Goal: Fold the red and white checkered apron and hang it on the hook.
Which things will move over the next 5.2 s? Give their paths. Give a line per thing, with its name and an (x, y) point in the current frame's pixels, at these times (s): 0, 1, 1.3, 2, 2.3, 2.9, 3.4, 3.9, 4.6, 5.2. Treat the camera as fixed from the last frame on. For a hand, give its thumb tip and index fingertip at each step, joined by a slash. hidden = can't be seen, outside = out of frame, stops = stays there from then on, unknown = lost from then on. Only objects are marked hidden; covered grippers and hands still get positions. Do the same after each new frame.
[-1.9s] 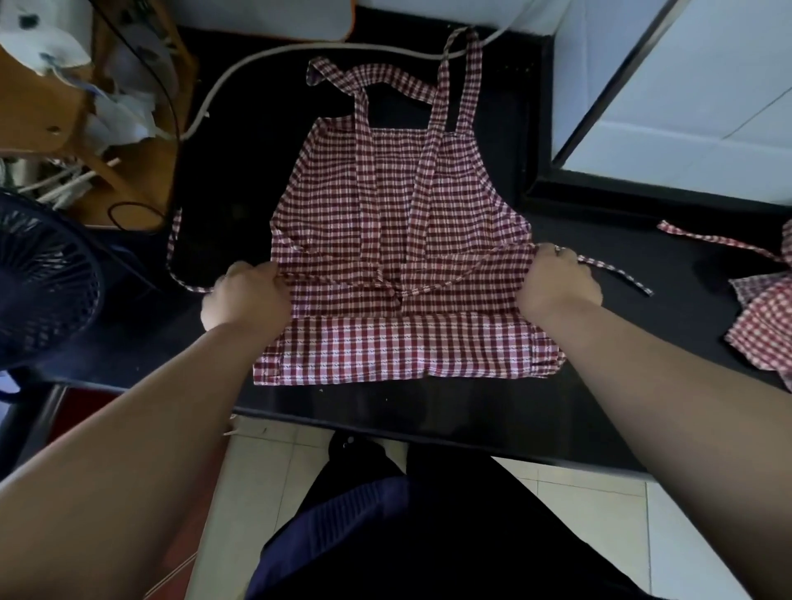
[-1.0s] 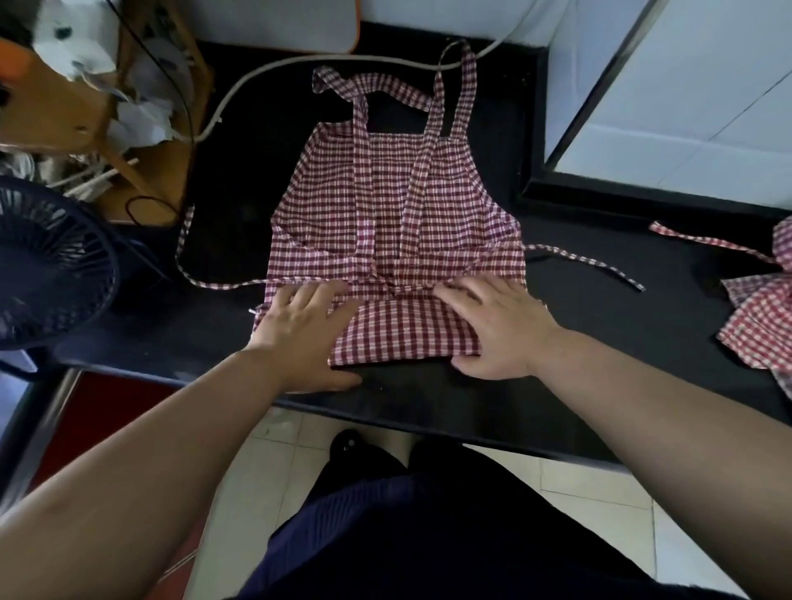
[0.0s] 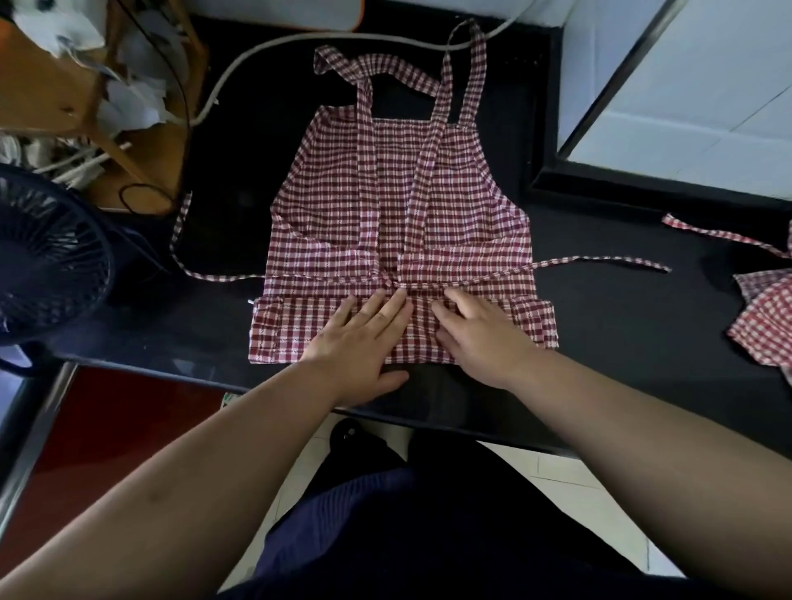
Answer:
red and white checkered apron: (400, 247) (397, 212) (396, 210) (398, 251) (398, 256) (397, 253) (393, 254) (390, 255) (426, 255) (413, 251)
left hand: (410, 367)/(410, 295) (374, 296)/(355, 236) (380, 307)/(365, 235) (357, 293)/(357, 241) (353, 311)/(365, 254) (338, 227)/(310, 201) (360, 278)/(352, 234) (332, 247)/(300, 273) (392, 278)/(371, 236) (392, 280)/(374, 235)
right hand: (431, 336)/(428, 295) (421, 301)/(451, 243) (430, 286)/(449, 237) (420, 305)/(439, 252) (436, 292)/(431, 260) (445, 262)/(433, 216) (402, 269)/(410, 230) (398, 266)/(408, 236) (472, 262)/(499, 243) (468, 277)/(454, 247)

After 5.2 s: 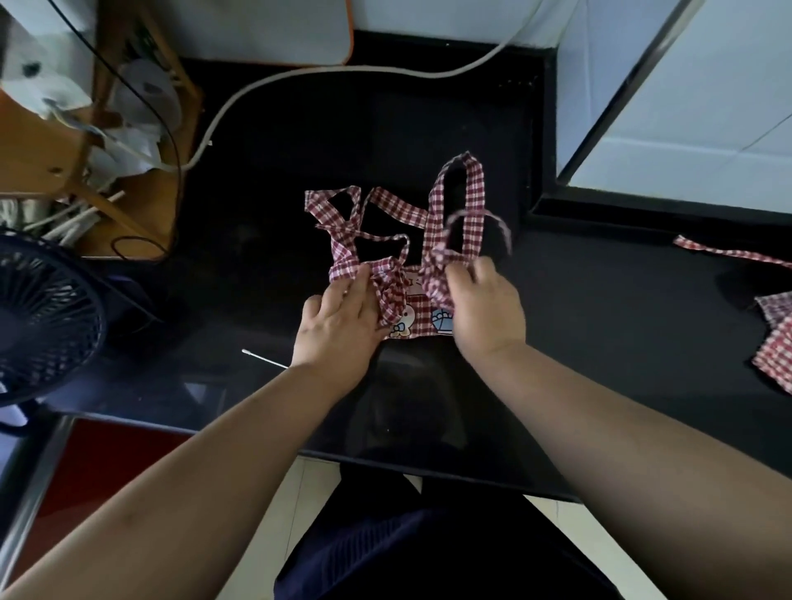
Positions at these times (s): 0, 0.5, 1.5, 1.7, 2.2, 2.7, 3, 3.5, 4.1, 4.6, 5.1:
left hand: (389, 319)/(370, 272) (395, 293)/(391, 261) (404, 266)/(418, 263) (408, 261)/(416, 274) (396, 261)/(409, 265) (381, 254)/(393, 258) (351, 257)/(361, 262) (347, 284)/(336, 295) (398, 347)/(368, 300) (333, 357)/(359, 307) (379, 367)/(366, 276)
right hand: (469, 312)/(453, 281) (409, 284)/(405, 250) (405, 274)/(418, 298) (408, 267)/(404, 289) (400, 271)/(438, 294) (407, 241)/(417, 246) (451, 260)/(471, 274) (450, 271)/(471, 285) (423, 323)/(444, 267) (466, 321)/(435, 273) (461, 329)/(430, 274)

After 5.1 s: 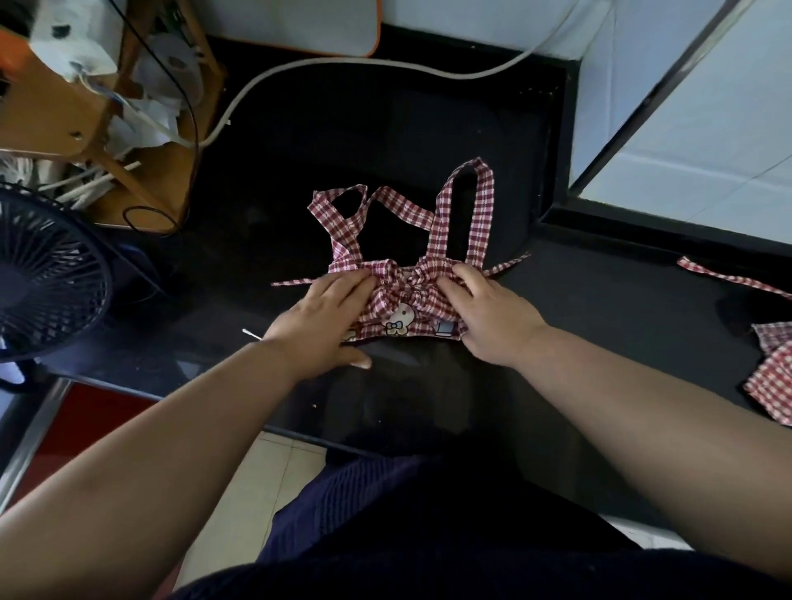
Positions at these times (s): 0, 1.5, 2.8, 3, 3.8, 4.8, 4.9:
red and white checkered apron: (406, 294) (403, 286) (417, 274) (415, 271) (410, 281) (413, 292) (412, 293)
left hand: (376, 359)/(372, 267) (394, 306)/(362, 241) (370, 259)/(390, 267) (365, 276)/(385, 259) (404, 248)/(410, 237) (413, 269)/(414, 263) (414, 269)/(414, 263)
right hand: (460, 328)/(435, 271) (401, 272)/(423, 292) (475, 279)/(443, 271) (454, 284)/(437, 272) (414, 255)/(416, 274) (421, 266)/(428, 261) (423, 268)/(417, 259)

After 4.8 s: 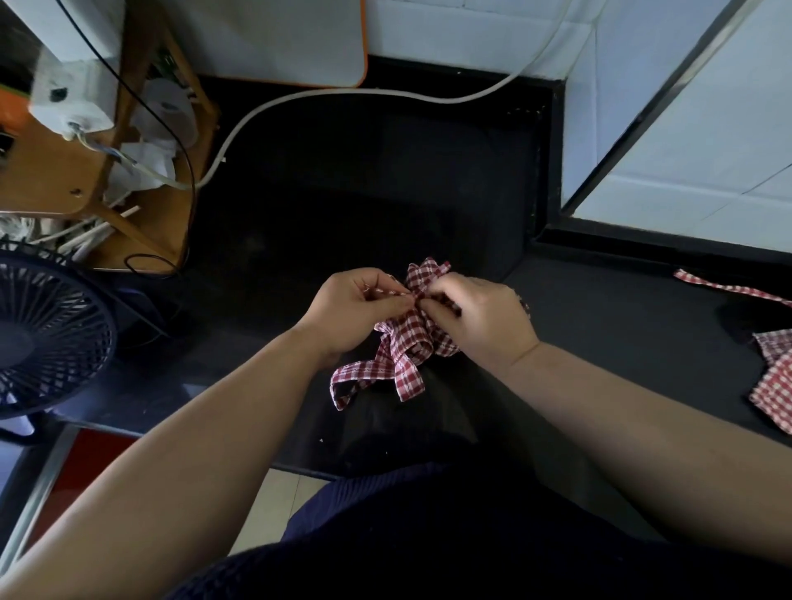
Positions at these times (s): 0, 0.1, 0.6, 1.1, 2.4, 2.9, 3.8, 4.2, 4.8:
red and white checkered apron: (412, 325) (411, 325) (415, 325) (411, 325) (416, 324) (422, 325) (420, 335) (420, 338) (422, 346)
left hand: (411, 302)/(412, 297) (412, 302)/(411, 296) (406, 292)/(412, 288) (408, 286)/(416, 286) (406, 274)/(412, 281) (398, 294)/(405, 296) (412, 301)/(410, 293) (408, 307)/(401, 309) (412, 314)/(412, 315)
right hand: (419, 299)/(425, 293) (421, 301)/(415, 290) (415, 299)/(413, 294) (431, 296)/(433, 291) (429, 277)/(431, 284) (447, 278)/(454, 296) (420, 288)/(447, 312) (423, 304)/(417, 311) (411, 319)/(426, 330)

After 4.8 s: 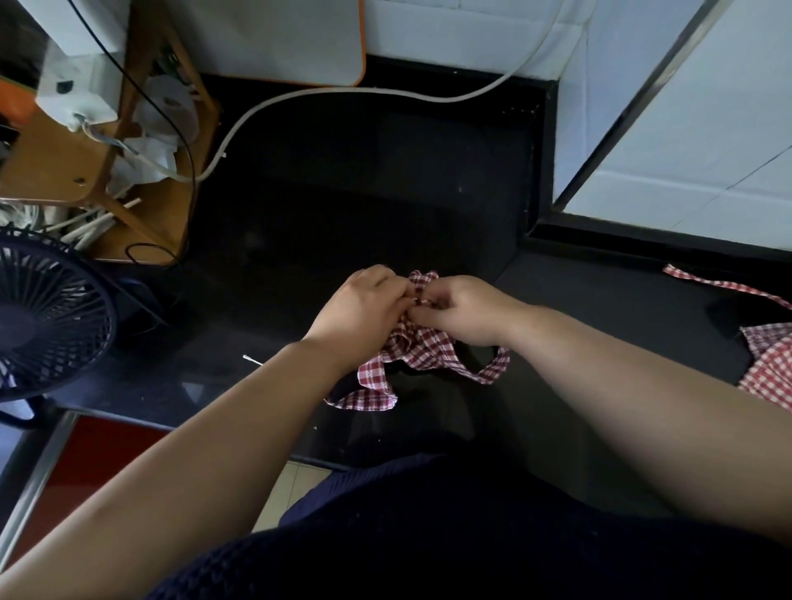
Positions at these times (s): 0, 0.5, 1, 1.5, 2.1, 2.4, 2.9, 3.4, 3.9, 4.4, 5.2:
red and white checkered apron: (415, 334) (416, 328) (422, 331) (428, 333) (416, 329) (392, 341) (364, 294) (362, 300) (412, 314) (562, 350) outside
left hand: (405, 304)/(405, 305) (406, 290)/(406, 288) (414, 297)/(417, 291) (425, 306)/(440, 293) (405, 310)/(373, 260) (395, 315)/(364, 295) (341, 259)/(316, 269) (345, 262)/(316, 262) (399, 277)/(365, 272) (518, 326)/(493, 342) outside
right hand: (404, 308)/(418, 318) (438, 302)/(445, 318) (416, 309)/(448, 323) (448, 312)/(451, 325) (437, 288)/(434, 296) (401, 375)/(415, 298) (351, 345)/(389, 296) (381, 331)/(396, 333) (442, 333)/(434, 337) (739, 325)/(731, 313) outside

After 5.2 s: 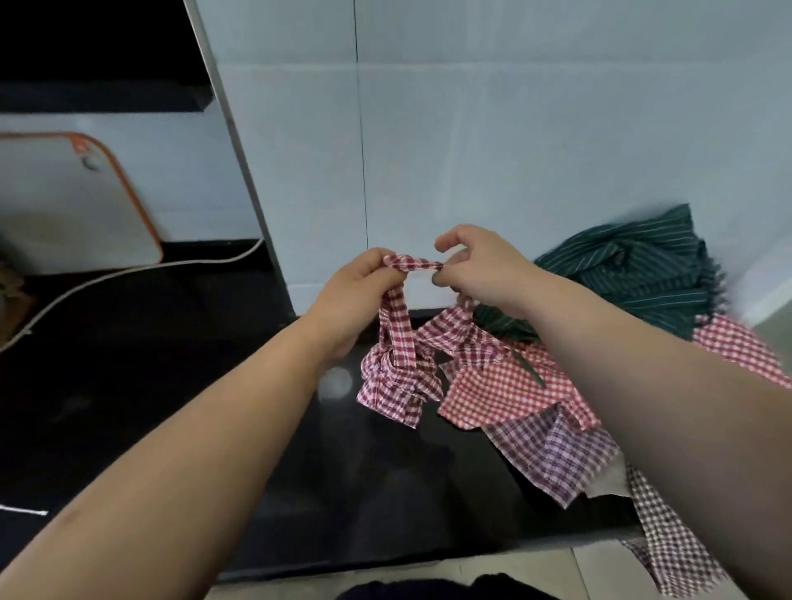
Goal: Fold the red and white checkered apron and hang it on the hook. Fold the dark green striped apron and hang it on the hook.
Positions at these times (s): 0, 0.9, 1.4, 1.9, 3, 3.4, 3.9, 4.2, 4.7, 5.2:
red and white checkered apron: (402, 365) outside outside outside hidden hidden hidden hidden hidden hidden
dark green striped apron: (625, 266) (625, 266) (625, 266) (625, 266) (625, 266) (588, 289) (528, 299) (406, 321) (252, 392) (286, 381)
left hand: (399, 274)/(411, 277) outside outside outside (628, 304)/(626, 284) (639, 304)/(619, 226) (528, 263)/(530, 276) (339, 299)/(343, 308) (80, 368)/(38, 334) (228, 457)/(180, 415)
right hand: (430, 277)/(428, 251) outside outside outside (661, 309)/(663, 288) (681, 306)/(709, 268) (594, 292)/(598, 270) (474, 284)/(488, 292) (242, 334)/(252, 280) (247, 435)/(274, 375)

